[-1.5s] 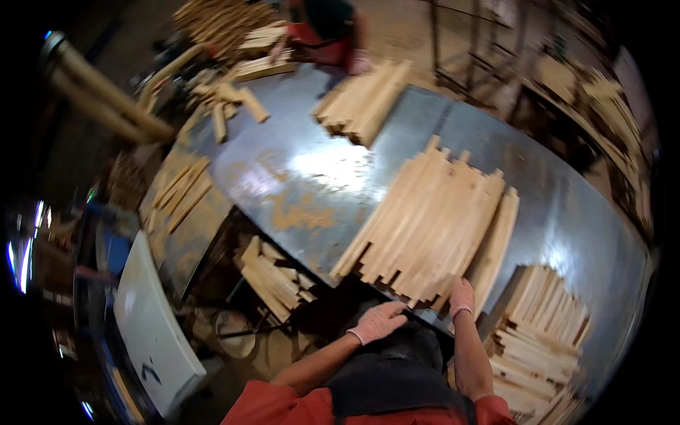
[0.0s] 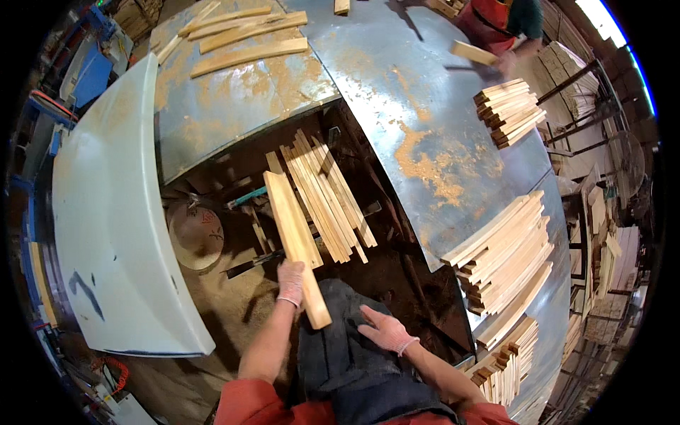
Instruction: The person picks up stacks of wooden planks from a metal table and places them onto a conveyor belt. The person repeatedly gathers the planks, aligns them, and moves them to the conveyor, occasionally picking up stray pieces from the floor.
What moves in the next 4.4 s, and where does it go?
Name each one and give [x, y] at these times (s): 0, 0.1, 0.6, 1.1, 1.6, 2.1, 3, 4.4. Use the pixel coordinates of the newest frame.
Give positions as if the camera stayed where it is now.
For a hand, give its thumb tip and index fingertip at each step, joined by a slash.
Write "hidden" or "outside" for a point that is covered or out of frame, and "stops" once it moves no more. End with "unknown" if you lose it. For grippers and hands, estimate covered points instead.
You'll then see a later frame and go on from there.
bundle of pale wooden planks: [506, 253] [506, 253] [506, 253] [506, 253] [506, 253] [506, 253] [507, 253] [301, 337]
single wooden plank: [295, 244] [288, 232] [294, 204] [312, 209] [312, 209] hidden hidden hidden
left hand: [302, 262]/[301, 262] [292, 249]/[293, 249] [303, 219]/[295, 218] [306, 222]/[308, 229] [344, 236]/[337, 228] [464, 214]/[456, 199] [498, 234]/[485, 215] [245, 372]/[231, 338]
right hand: [360, 329]/[365, 306] [371, 332]/[378, 315] [388, 341]/[395, 332] [381, 326]/[386, 319] [417, 318]/[420, 308] [507, 316]/[514, 313] [517, 290]/[510, 288] [414, 311]/[398, 280]

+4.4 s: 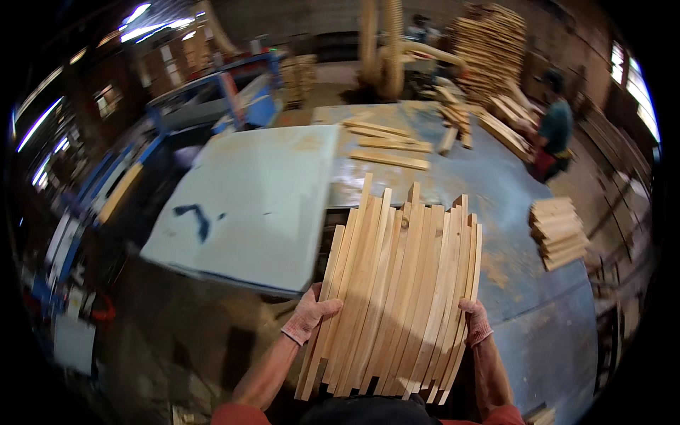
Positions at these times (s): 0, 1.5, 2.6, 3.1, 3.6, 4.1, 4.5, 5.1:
bundle of pale wooden planks: [393, 292] [205, 204] [129, 195] [126, 186] hidden hidden hidden hidden
left hand: [341, 303]/[337, 288] [188, 191]/[183, 187] [126, 195]/[122, 192] [129, 193]/[130, 189] [178, 224]/[187, 223] [246, 284]/[257, 288] [316, 283]/[326, 286] [428, 343]/[432, 342]
right hand: [462, 303]/[454, 294] [244, 194]/[245, 197] [138, 195]/[149, 196] [138, 215]/[143, 218] [178, 284]/[194, 280] [240, 368]/[251, 365] [304, 381]/[303, 382] [376, 400]/[377, 402]

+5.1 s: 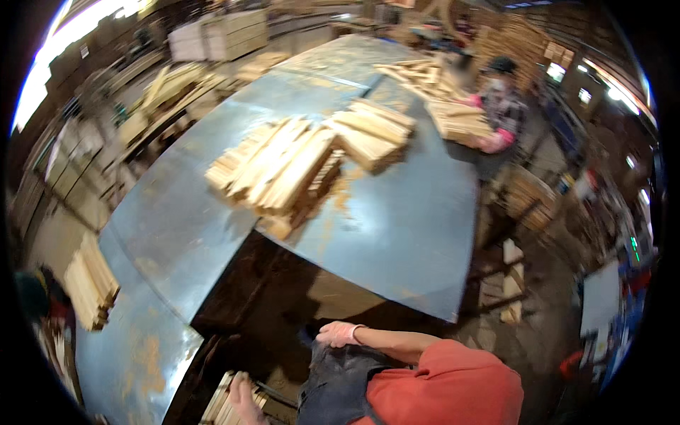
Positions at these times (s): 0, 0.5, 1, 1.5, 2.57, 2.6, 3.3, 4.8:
stack of knotty wooden planks: [91, 283] [91, 283] [91, 283] [91, 283] [94, 280] [95, 280] [153, 273] [181, 265]
left hand: [244, 381]/[241, 373] [216, 338]/[216, 338] [181, 336]/[185, 335] [121, 336]/[121, 342] [100, 311]/[100, 320] [101, 311]/[102, 321] [180, 315]/[171, 326] [252, 284]/[255, 292]
right hand: [327, 343]/[327, 339] [252, 283]/[254, 284] [203, 286]/[207, 277] [140, 276]/[140, 259] [117, 279]/[123, 268] [119, 278]/[125, 268] [203, 270]/[205, 254] [242, 270]/[244, 269]

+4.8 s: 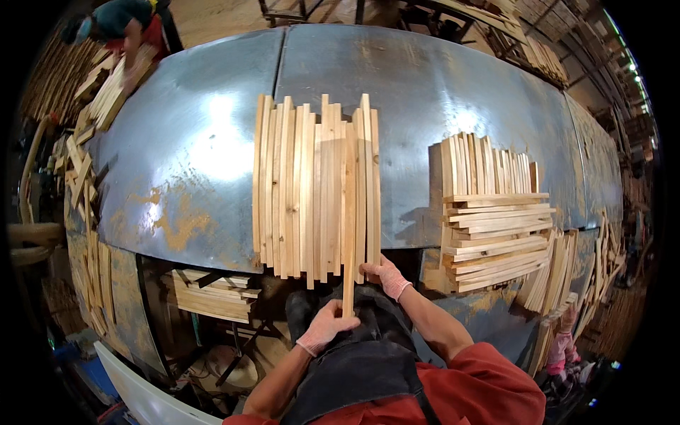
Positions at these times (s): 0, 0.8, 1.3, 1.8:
stack of knotty wooden planks: [313, 189] [322, 184] [342, 177] [325, 187]
single wooden plank: [350, 218] [207, 340] [213, 319] [202, 309]
left hand: [359, 318]/[351, 308] [233, 341]/[231, 340] [223, 314]/[227, 316] [232, 309]/[232, 307]
right hand: [363, 264]/[364, 257] [370, 236]/[380, 223] [384, 237]/[391, 232] [366, 240]/[389, 224]

